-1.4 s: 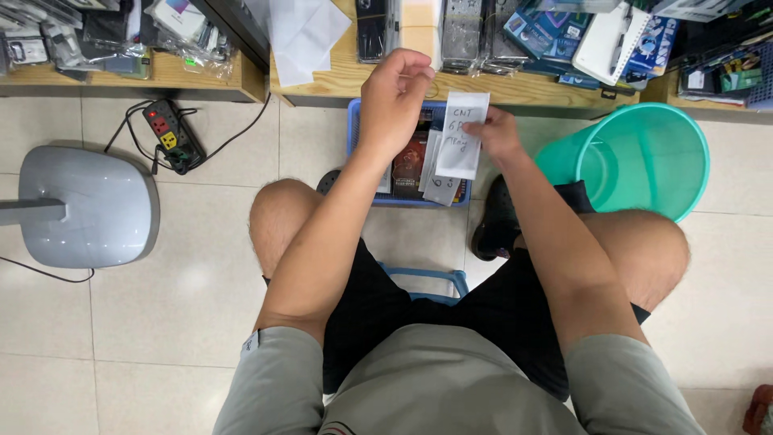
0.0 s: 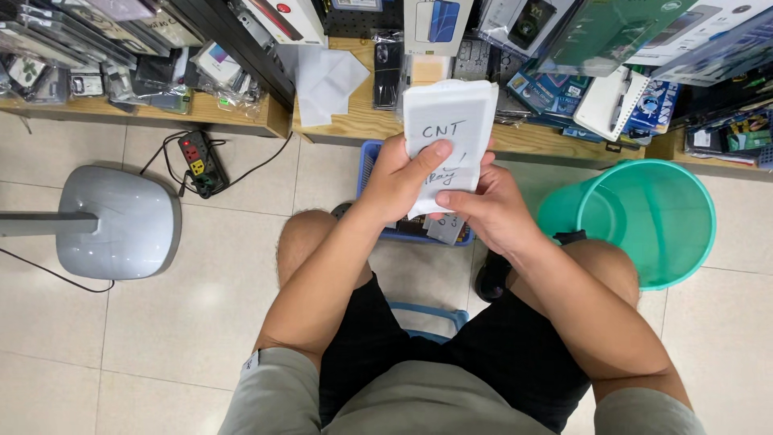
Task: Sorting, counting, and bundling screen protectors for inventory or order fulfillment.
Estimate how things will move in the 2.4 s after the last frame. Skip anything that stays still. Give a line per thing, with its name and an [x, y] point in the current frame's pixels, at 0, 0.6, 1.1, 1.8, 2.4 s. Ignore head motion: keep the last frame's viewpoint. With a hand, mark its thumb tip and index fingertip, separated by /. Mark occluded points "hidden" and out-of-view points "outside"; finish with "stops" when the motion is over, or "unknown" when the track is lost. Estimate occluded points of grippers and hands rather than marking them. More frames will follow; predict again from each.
white paper sleeve with handwriting: [447, 147] [428, 146] [415, 148] [473, 223] [496, 257]
white-framed screen protector: hidden [427, 68] [409, 67] [504, 153] [580, 148]
left hand: [456, 141]/[471, 143] [426, 121]/[465, 124] [379, 122]/[455, 131] [441, 169]/[515, 214] [479, 207]/[539, 251]
right hand: [433, 201]/[434, 176] [430, 210]/[429, 207] [428, 199]/[426, 201] [589, 173]/[506, 109] [693, 104]/[625, 58]

